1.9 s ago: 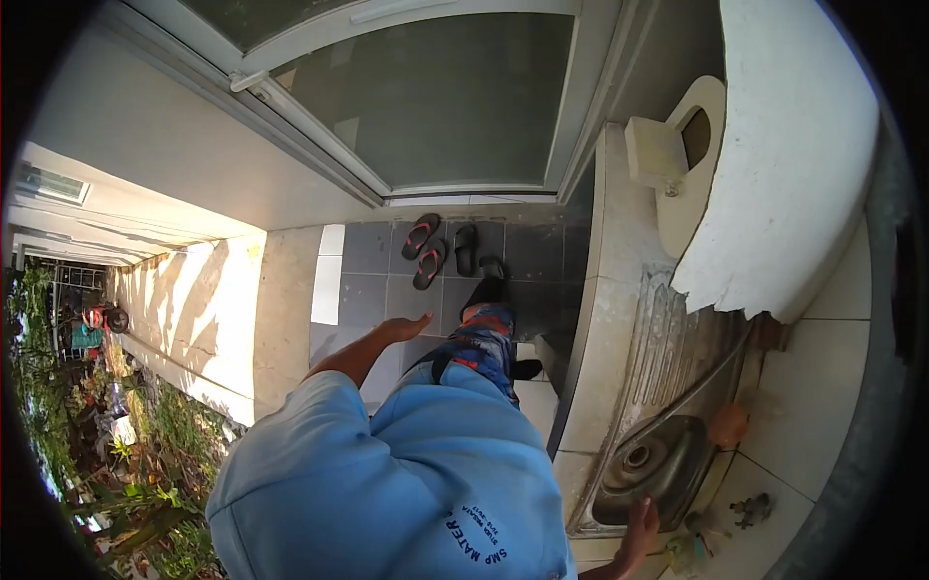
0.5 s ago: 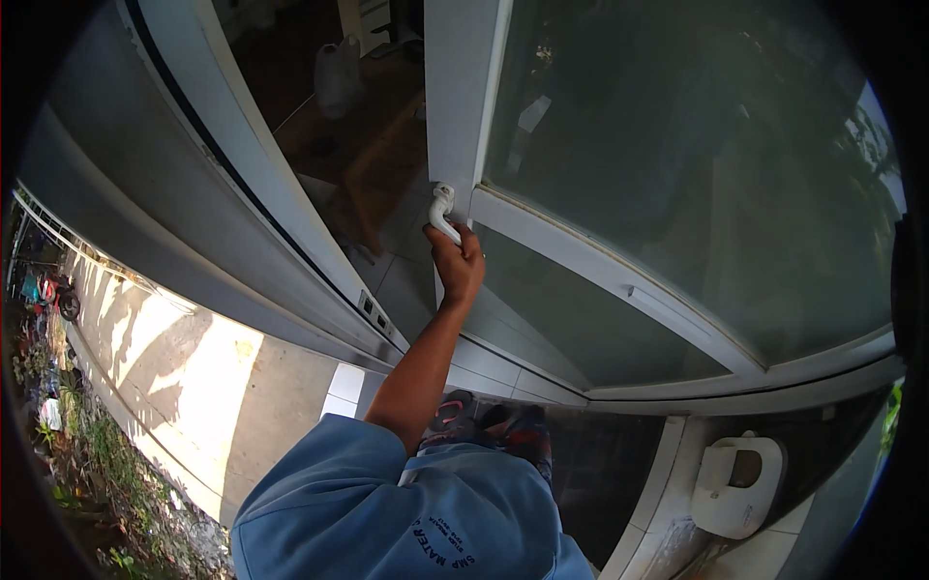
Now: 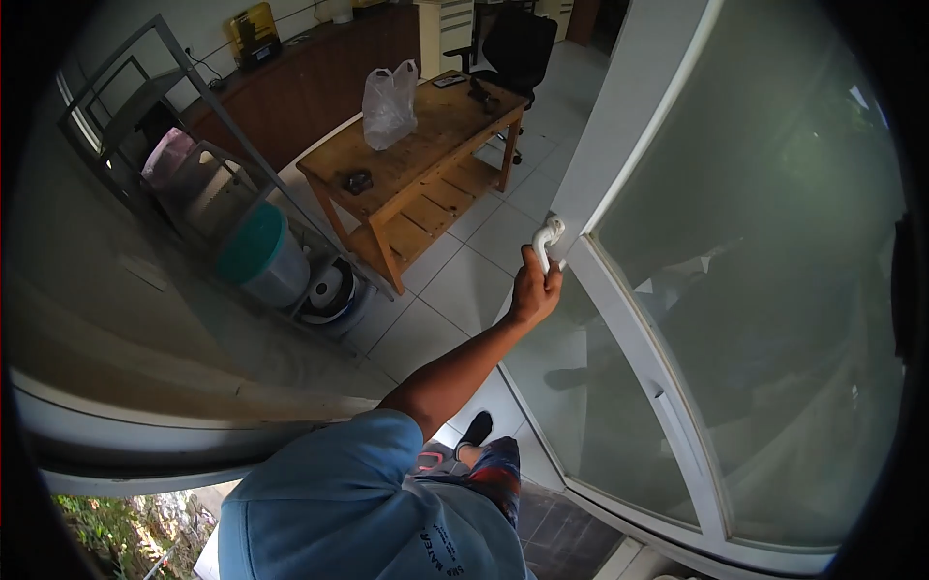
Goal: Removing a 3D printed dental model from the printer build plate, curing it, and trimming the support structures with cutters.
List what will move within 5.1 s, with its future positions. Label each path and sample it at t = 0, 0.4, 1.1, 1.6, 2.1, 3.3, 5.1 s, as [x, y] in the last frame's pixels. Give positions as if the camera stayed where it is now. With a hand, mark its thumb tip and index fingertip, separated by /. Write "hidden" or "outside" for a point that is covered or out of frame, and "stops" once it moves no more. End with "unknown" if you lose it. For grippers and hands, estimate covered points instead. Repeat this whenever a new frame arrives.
white frosted-glass door: [656, 362] [653, 371] [679, 431] [587, 448] [541, 467] outside [503, 131]
left hand: [551, 265]/[538, 255] [564, 271]/[549, 261] [576, 212]/[588, 215] [536, 193]/[566, 243] [614, 198]/[607, 206] [594, 232]/[599, 239] [579, 113]/[578, 120]
right hand: [534, 504]/[536, 499] [559, 474]/[559, 471] [490, 389]/[488, 392] [540, 316]/[536, 326] [465, 300]/[465, 303] [309, 456]/[321, 454] [651, 144]/[652, 149]

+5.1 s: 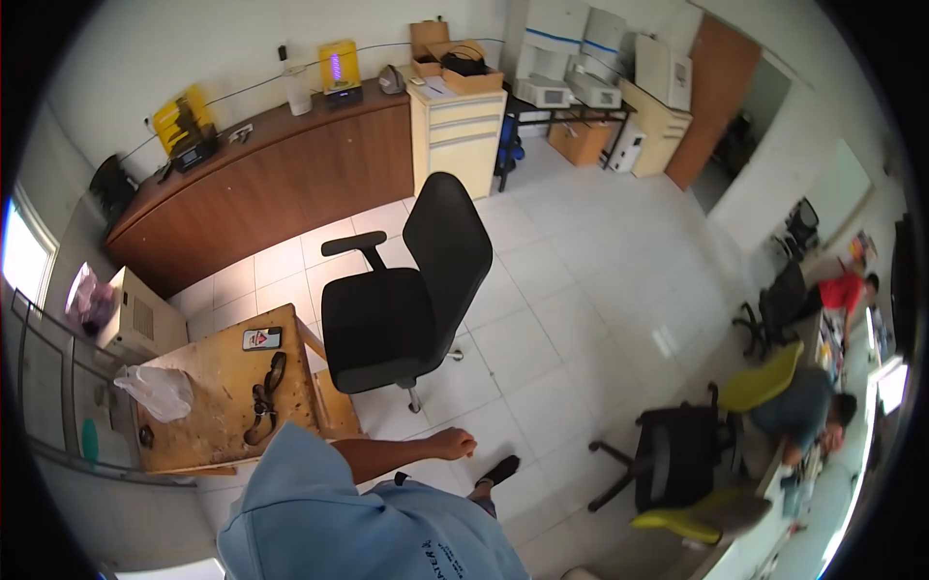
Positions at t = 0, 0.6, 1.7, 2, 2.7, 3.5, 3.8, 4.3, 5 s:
left hand: [471, 452]/[466, 457] [671, 281]/[661, 269] [450, 81]/[439, 78] [377, 79]/[373, 81] [335, 59]/[341, 50] [248, 132]/[245, 127] [226, 168]/[231, 167] [227, 159]/[225, 159] [242, 159]/[239, 159]
right hand: [564, 533]/[559, 538] [673, 167]/[665, 175] [453, 90]/[445, 83] [403, 100]/[388, 101] [359, 47]/[338, 45] [249, 145]/[245, 142] [251, 142]/[251, 146] [243, 156]/[251, 153] [255, 144]/[259, 146]

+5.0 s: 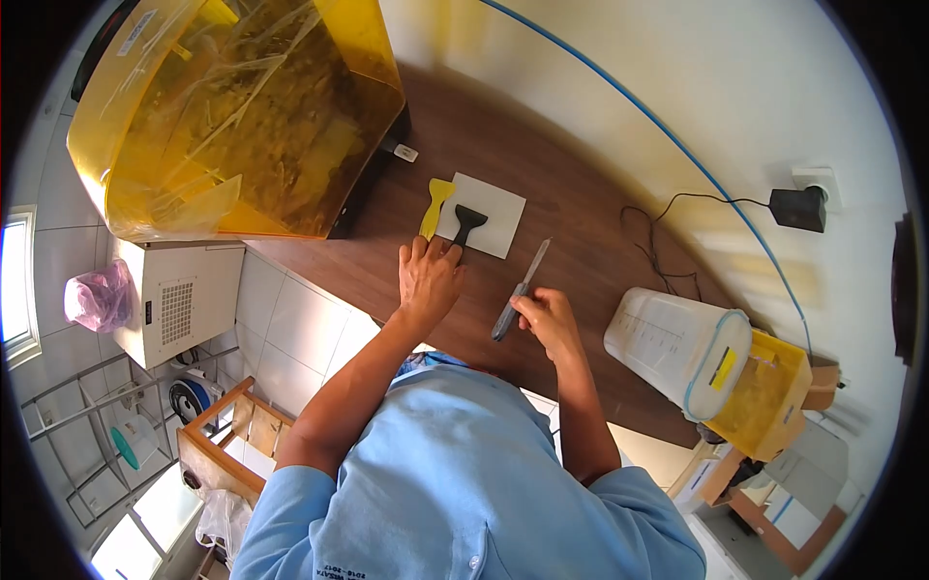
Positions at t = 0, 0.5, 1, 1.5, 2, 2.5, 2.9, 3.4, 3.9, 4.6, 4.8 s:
metal scraper with gray handle: [521, 290] [504, 276] [485, 266] stops
yellow plastic scraper: [434, 207] [434, 207] [434, 207] [434, 207] [435, 206] [438, 206] [444, 210] [452, 217] [454, 219] stops
left hand: [462, 269]/[455, 258] [455, 262]/[444, 245] [451, 266]/[434, 251] [460, 257]/[449, 247] [430, 232]/[416, 225] [432, 232]/[417, 229] [433, 236]/[425, 231] [440, 240]/[434, 230] [438, 246]/[432, 227] [431, 277]/[426, 259] [434, 278]/[429, 261]
right hand: [512, 295]/[513, 307] [493, 288]/[512, 300] [471, 280]/[495, 285] [475, 279]/[500, 292] [480, 292]/[495, 306] [471, 301]/[482, 309] [480, 301]/[492, 309] [477, 303]/[489, 309] [524, 240]/[527, 239] [521, 205]/[525, 200] [526, 205]/[528, 200]

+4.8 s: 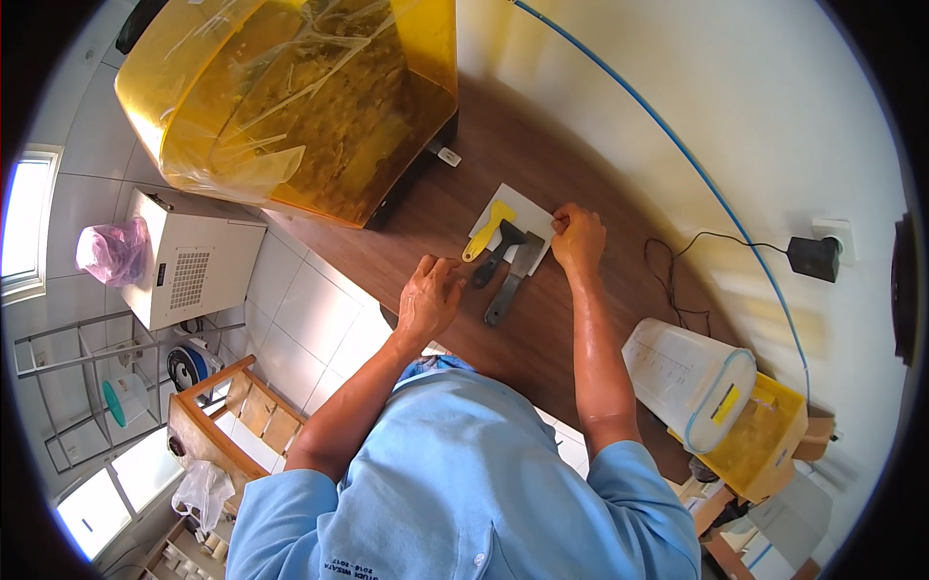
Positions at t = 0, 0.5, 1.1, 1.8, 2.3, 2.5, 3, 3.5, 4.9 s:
left hand: [458, 282]/[456, 265] [466, 290]/[464, 279] [501, 281]/[509, 271] [651, 415]/[628, 338] [670, 433]/[709, 382] [629, 491]/[643, 467] [328, 552]/[294, 525] [365, 353]/[364, 344] [272, 333]/[274, 327]
right hand: [556, 224]/[557, 219] [520, 276]/[536, 276] [504, 298]/[519, 295] [668, 452]/[659, 333] [648, 368]/[633, 329] [638, 412]/[644, 371] [344, 465]/[311, 436] [373, 383]/[361, 355] [378, 313]/[387, 300]

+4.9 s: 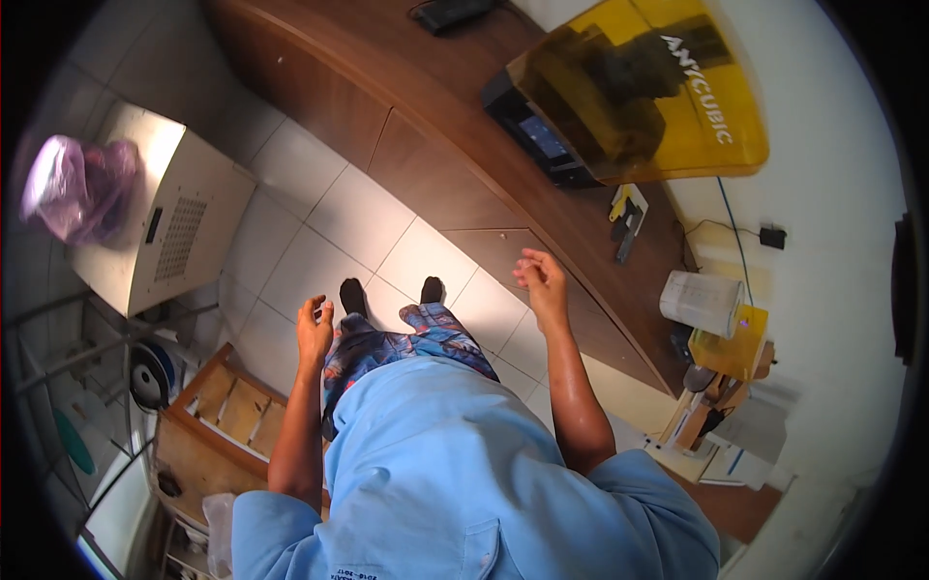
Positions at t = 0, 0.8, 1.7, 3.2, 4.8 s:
left hand: [330, 301]/[322, 295] [437, 188]/[433, 182] [470, 273]/[447, 244] [493, 223]/[474, 207] [486, 239]/[486, 214]
right hand: [522, 263]/[521, 252] [603, 202]/[598, 195] [608, 133]/[603, 126] [541, 72]/[520, 65] [615, 219]/[608, 211]

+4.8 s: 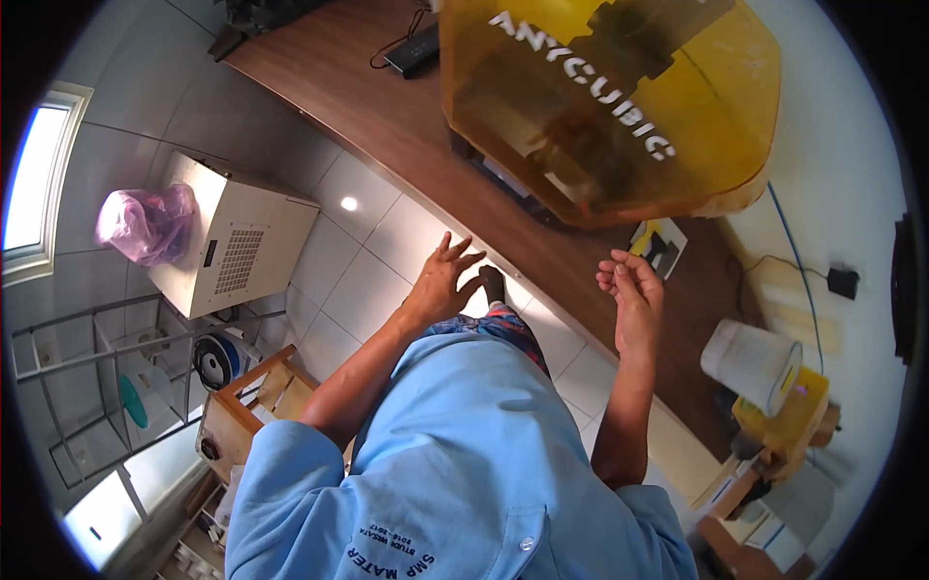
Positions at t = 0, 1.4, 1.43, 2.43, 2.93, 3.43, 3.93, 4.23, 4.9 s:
left hand: [480, 283]/[484, 256] [527, 171]/[450, 101] [525, 169]/[449, 101] [521, 164]/[452, 101] [509, 165]/[444, 105] stops
right hand: [619, 265]/[613, 254] [551, 398]/[557, 384] [551, 396]/[557, 383] [596, 275]/[599, 267] [600, 250]/[608, 238] stops

